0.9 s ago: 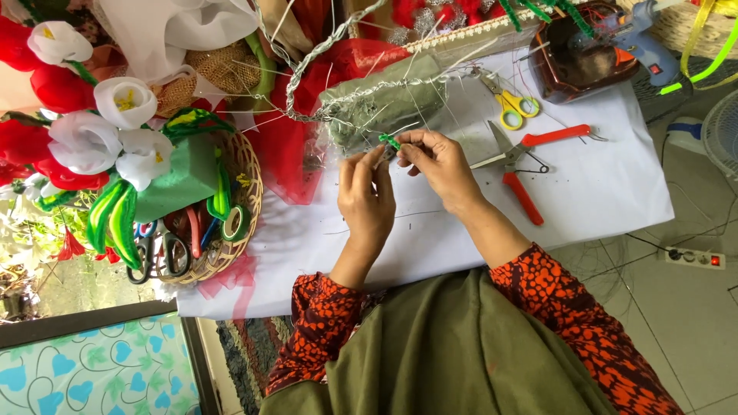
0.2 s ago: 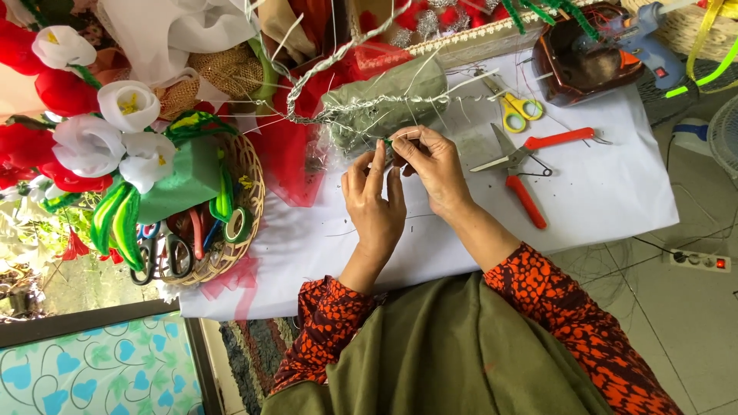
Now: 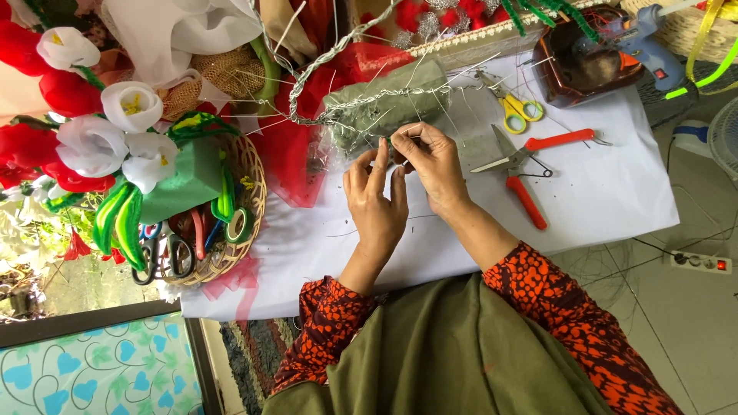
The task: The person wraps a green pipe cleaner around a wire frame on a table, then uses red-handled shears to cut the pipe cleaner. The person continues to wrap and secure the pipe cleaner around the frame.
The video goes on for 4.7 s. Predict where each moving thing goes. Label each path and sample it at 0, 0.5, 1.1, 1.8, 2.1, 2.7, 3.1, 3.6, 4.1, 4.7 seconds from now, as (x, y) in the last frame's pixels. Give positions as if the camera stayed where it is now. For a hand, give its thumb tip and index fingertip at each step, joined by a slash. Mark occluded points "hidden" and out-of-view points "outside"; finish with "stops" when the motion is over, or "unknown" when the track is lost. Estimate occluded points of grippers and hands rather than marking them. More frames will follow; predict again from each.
green pipe cleaner: (392, 148) (400, 154) (415, 178) (402, 159) (400, 160) (400, 162) (401, 163) (404, 163) (421, 185) (446, 200)
left hand: (398, 168)/(383, 143) (402, 169)/(383, 141) (387, 150)/(385, 137) (383, 150)/(383, 140) (382, 143)/(385, 141) (390, 140)/(387, 148) (390, 139)/(388, 149) (393, 143)/(392, 148) (384, 148)/(384, 153) (339, 154)/(333, 157)
right hand: (393, 135)/(393, 135) (397, 132)/(396, 138) (394, 138)/(397, 141) (391, 141)/(390, 138) (391, 140)/(390, 138) (390, 143)/(387, 142) (393, 143)/(391, 141) (396, 140)/(394, 142) (397, 143)/(397, 150) (394, 155)/(393, 142)

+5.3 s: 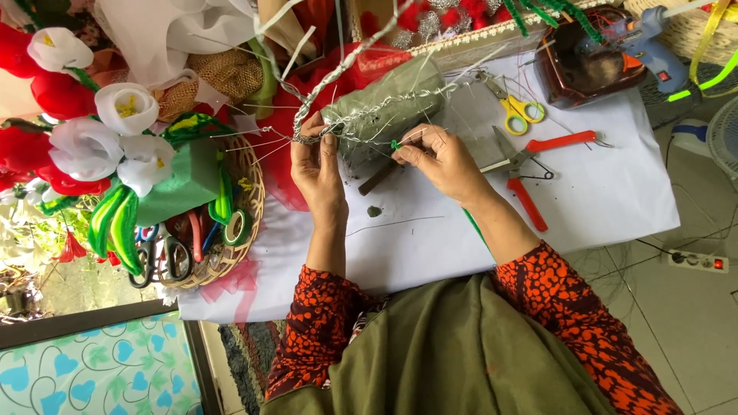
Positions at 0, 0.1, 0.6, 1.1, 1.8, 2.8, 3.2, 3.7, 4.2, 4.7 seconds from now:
green pipe cleaner: (465, 211) (464, 211) (437, 180) (414, 161) (419, 170) (444, 200) (425, 209) (416, 211) (414, 212) (410, 213)
twisted silver wire frame: (343, 119) (342, 117) (332, 106) (342, 114) (330, 112) stops
red-handled shears: (521, 159) (521, 159) (521, 159) (521, 159) (521, 159) (520, 164) (526, 176) (476, 165) (448, 166) (445, 163)
left hand: (329, 134)/(325, 127) (328, 133)/(324, 127) (317, 131)/(317, 126) (325, 135)/(320, 125) (397, 171)/(401, 160) (422, 182)/(410, 156) (412, 177)/(412, 173) (411, 179)/(410, 179) (413, 179)/(409, 180) (410, 186)/(408, 180)
right hand: (397, 148)/(397, 146) (397, 147)/(396, 146) (436, 136)/(432, 132) (416, 163)/(418, 171) (423, 168)/(421, 168) (518, 210)/(543, 143) (541, 210)/(549, 168) (490, 190)/(487, 149) (466, 190)/(458, 152) (462, 183)/(455, 153)

